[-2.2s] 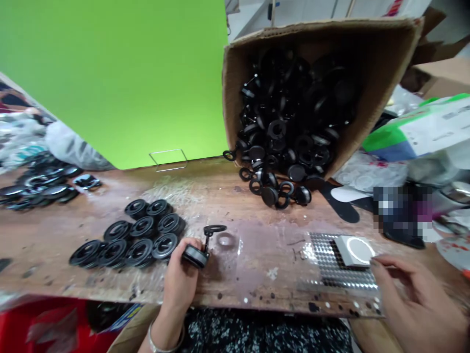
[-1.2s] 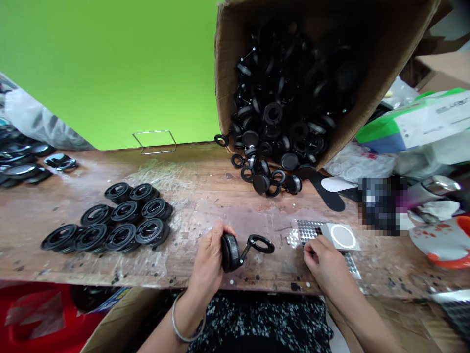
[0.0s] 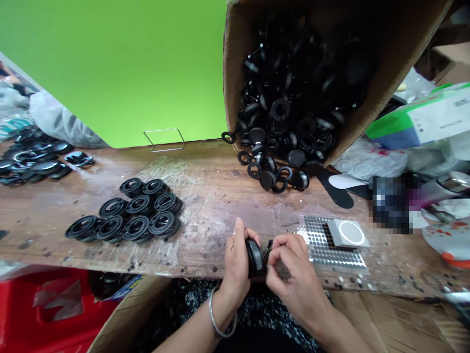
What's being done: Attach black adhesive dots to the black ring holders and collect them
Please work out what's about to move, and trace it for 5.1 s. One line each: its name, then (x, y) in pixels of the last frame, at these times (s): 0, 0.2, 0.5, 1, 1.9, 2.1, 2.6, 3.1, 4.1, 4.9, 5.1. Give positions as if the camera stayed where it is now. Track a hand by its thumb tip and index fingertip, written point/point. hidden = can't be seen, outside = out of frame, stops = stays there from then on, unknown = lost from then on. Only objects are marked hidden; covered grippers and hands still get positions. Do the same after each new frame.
black ring holder: (257, 257) (256, 258) (252, 252) (259, 248) (258, 257) (255, 258) (277, 255) (266, 251) (265, 268) (274, 276) (276, 267)
left hand: (241, 219)/(258, 247) (241, 220)/(258, 248) (239, 218)/(252, 241) (243, 213)/(255, 237) (246, 221)/(259, 248) (245, 223)/(255, 246) (268, 237)/(276, 239) (258, 227)/(263, 237) (260, 230)/(275, 253) (273, 238)/(285, 263) (266, 228)/(279, 253)
right hand: (276, 263)/(272, 269) (275, 261)/(270, 269) (275, 283)/(256, 265) (316, 247)/(312, 253) (278, 247)/(273, 250) (279, 253)/(272, 253) (300, 257)/(288, 254) (314, 240)/(311, 246) (278, 252)/(273, 257) (305, 264)/(292, 255) (318, 236)/(315, 240)

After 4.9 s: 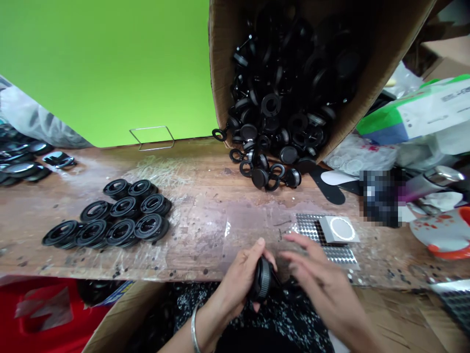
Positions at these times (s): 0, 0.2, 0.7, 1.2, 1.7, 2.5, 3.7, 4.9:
black ring holder: (264, 278) (266, 269) (257, 256) (256, 258) (252, 259) (184, 248) (172, 193) (166, 186)
black ring holder: (261, 176) (261, 176) (261, 176) (261, 176) (261, 176) (261, 176) (261, 176) (251, 173)
left hand: (263, 239)/(276, 264) (256, 229)/(270, 255) (244, 224)/(258, 244) (241, 230)/(255, 248) (240, 228)/(253, 248) (197, 256)/(186, 231) (178, 206)/(173, 186) (261, 182)/(253, 161)
right hand: (296, 264)/(283, 256) (310, 234)/(307, 238) (305, 237)/(304, 241) (275, 254)/(271, 258) (278, 269)/(265, 262) (177, 224)/(189, 234) (233, 226)/(232, 214) (314, 235)/(312, 235)

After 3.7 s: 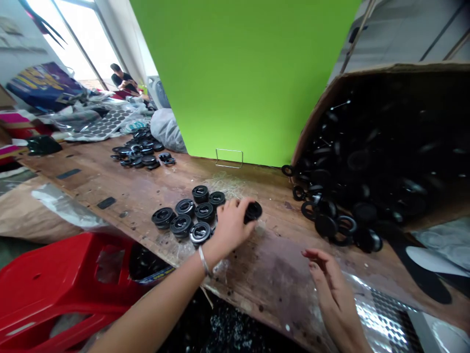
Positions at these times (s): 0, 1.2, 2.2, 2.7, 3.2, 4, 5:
black ring holder: (253, 211) (242, 202) stops
black ring holder: (328, 226) (328, 217) (314, 308) (319, 319) (330, 314) (330, 302) (327, 308)
left hand: (253, 223)/(253, 205) (345, 231)/(339, 207) (314, 277)/(320, 291) (331, 290)/(333, 311) (329, 282)/(331, 297) (330, 273)/(328, 287) (323, 271)/(326, 273)
right hand: (310, 267)/(305, 253) (413, 326)/(405, 324) (392, 314)/(391, 318) (343, 309)/(342, 315) (394, 322)/(382, 309) (387, 313)/(383, 316) (357, 320)/(351, 313)

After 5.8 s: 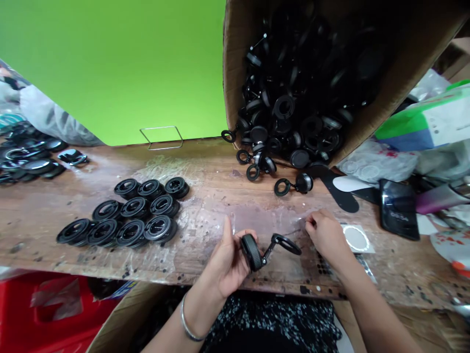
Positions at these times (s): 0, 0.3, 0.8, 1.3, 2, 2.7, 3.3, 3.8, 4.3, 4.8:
black ring holder: (261, 251) (249, 250) (249, 259) (246, 252) (251, 252) (247, 260) (251, 260) (238, 257) (171, 281) (167, 279)
left hand: (231, 219)/(253, 238) (229, 219)/(243, 240) (235, 226)/(245, 242) (235, 224)/(242, 239) (235, 220)/(245, 239) (235, 227)/(245, 245) (237, 227)/(247, 243) (224, 228)/(232, 242) (158, 250)/(184, 252) (183, 278)/(186, 252)
right hand: (310, 222)/(307, 226) (310, 222)/(308, 225) (265, 265)/(258, 270) (264, 291)/(249, 270) (310, 225)/(307, 228) (273, 250)/(268, 252) (279, 251)/(275, 256) (269, 269)/(253, 250) (192, 253)/(185, 259) (170, 268)/(172, 266)

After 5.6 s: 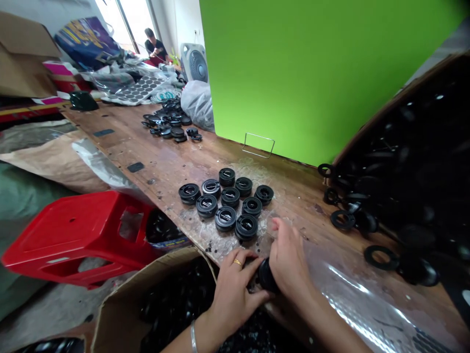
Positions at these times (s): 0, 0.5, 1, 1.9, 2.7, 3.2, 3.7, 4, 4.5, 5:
black ring holder: (267, 276) (268, 277) (288, 208) stops
black ring holder: (406, 266) (406, 266) (406, 266) (402, 245) (281, 243) (326, 276) (346, 329) (346, 333) (344, 341) (346, 337)
left hand: (269, 293)/(269, 262) (266, 287)/(277, 255) (286, 216)/(291, 199) (444, 266)/(449, 258) (308, 253)/(306, 241) (347, 284)/(331, 254) (358, 292)/(360, 292) (365, 300)/(368, 299) (377, 316)/(377, 317) (379, 310)/(385, 338)
right hand: (278, 240)/(271, 223) (286, 244)/(279, 225) outside/(387, 335) outside/(411, 347) (425, 329)/(414, 331) (429, 333)/(421, 333) (410, 347)/outside (383, 332)/(384, 342) (380, 341)/(381, 351) outside/(376, 342)

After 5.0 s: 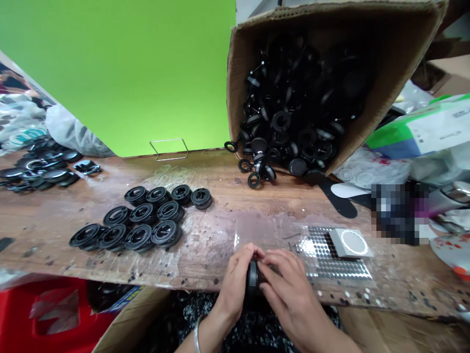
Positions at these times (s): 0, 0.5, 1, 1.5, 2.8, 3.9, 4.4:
black ring holder: (254, 276) (260, 267) (258, 266) (251, 264) (251, 263) (264, 266) (264, 267)
left hand: (254, 244)/(266, 260) (241, 230)/(264, 257) (241, 233)/(260, 255) (236, 237)/(254, 255) (239, 238)/(250, 255) (246, 230)/(258, 254) (242, 231)/(259, 257)
right hand: (270, 282)/(257, 267) (314, 236)/(311, 241) (313, 237)/(311, 242) (280, 262)/(277, 267) (273, 270)/(258, 260) (322, 267)/(318, 272) (304, 280)/(302, 283)

